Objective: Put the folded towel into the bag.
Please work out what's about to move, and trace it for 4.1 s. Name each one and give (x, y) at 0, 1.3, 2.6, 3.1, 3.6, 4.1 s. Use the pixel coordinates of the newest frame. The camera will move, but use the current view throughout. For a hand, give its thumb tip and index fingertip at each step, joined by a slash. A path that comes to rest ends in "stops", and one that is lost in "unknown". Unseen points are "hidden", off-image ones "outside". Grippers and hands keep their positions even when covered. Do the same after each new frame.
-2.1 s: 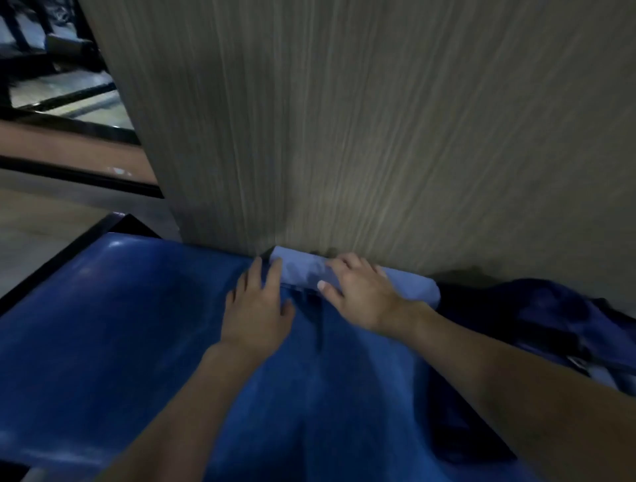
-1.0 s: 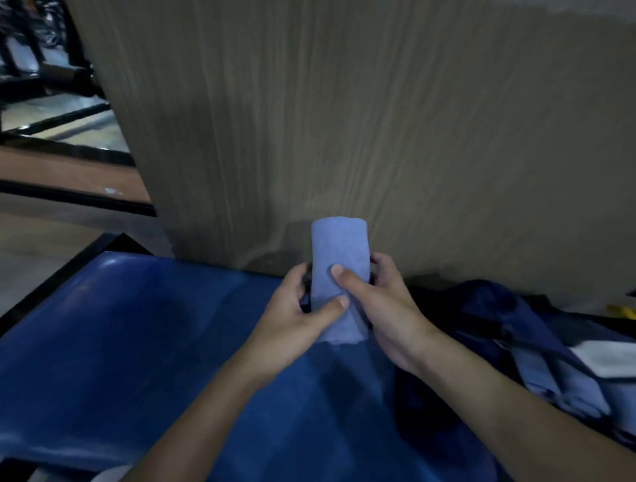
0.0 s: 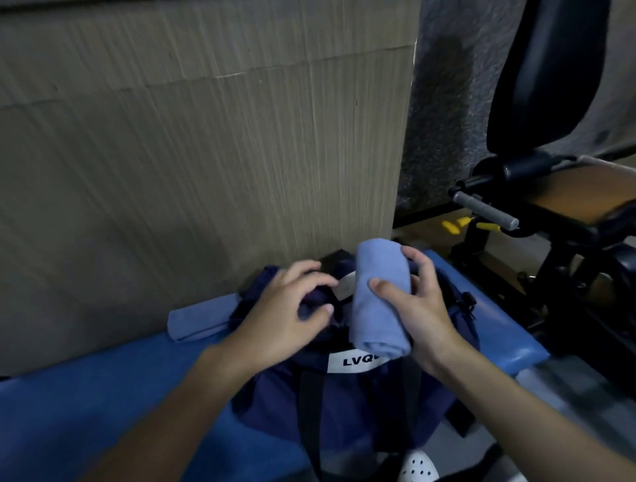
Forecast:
rolled light blue towel: (381, 298) (300, 284) (306, 305) stops
rolled light blue towel: (205, 318) (205, 318) (200, 317) (207, 316) (178, 355) (126, 357)
navy LVQUE duffel bag: (348, 368) (361, 344) (387, 322) stops
left hand: (332, 307)/(342, 290) (271, 300)/(272, 226) (179, 328)/(188, 313) (166, 326)/(163, 315) (152, 366)/(148, 372) (98, 366)/(101, 356)
right hand: (371, 280)/(396, 249) (289, 271)/(307, 250) (187, 322)/(183, 314) (191, 336)/(189, 304) (184, 364)/(161, 352) (129, 383)/(117, 317)

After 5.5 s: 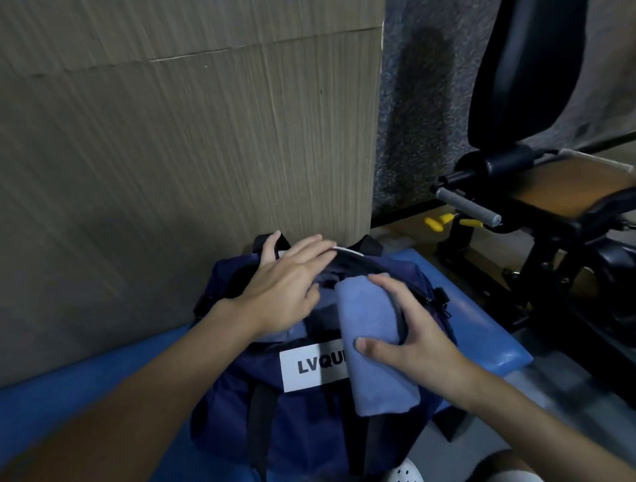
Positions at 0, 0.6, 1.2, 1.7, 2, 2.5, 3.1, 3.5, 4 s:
rolled light blue towel: (376, 343) (327, 305) (329, 305) (340, 311) (340, 311) hidden hidden hidden hidden
navy LVQUE duffel bag: (318, 373) (320, 362) (325, 366) (326, 362) (327, 357) (324, 348) (303, 351) (284, 349) (278, 351)
left hand: (314, 284)/(333, 250) (314, 254)/(319, 213) (308, 271)/(319, 231) (311, 325)/(323, 282) (323, 341)/(321, 322) (288, 285)/(286, 297) (348, 279)/(353, 272) (445, 286)/(439, 273) (427, 270)/(415, 283)
right hand: (357, 342)/(366, 282) (311, 291)/(326, 252) (329, 286)/(341, 273) (374, 322)/(377, 312) (392, 327)/(389, 329) (399, 293)/(397, 300) (449, 300)/(446, 293) (451, 282)/(466, 295) (436, 293)/(432, 289)

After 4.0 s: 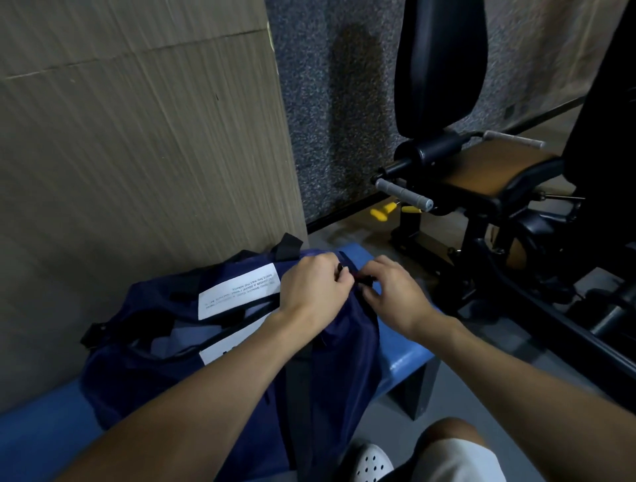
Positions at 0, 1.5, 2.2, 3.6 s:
navy LVQUE duffel bag: (234, 363) (245, 368) (250, 362) (78, 438)
left hand: (345, 263)/(337, 277) (90, 313)/(71, 330) (117, 317)/(119, 318) outside
right hand: (361, 284)/(358, 280) (312, 273)/(310, 277) (329, 280)/(319, 272) (161, 316)/(171, 301)

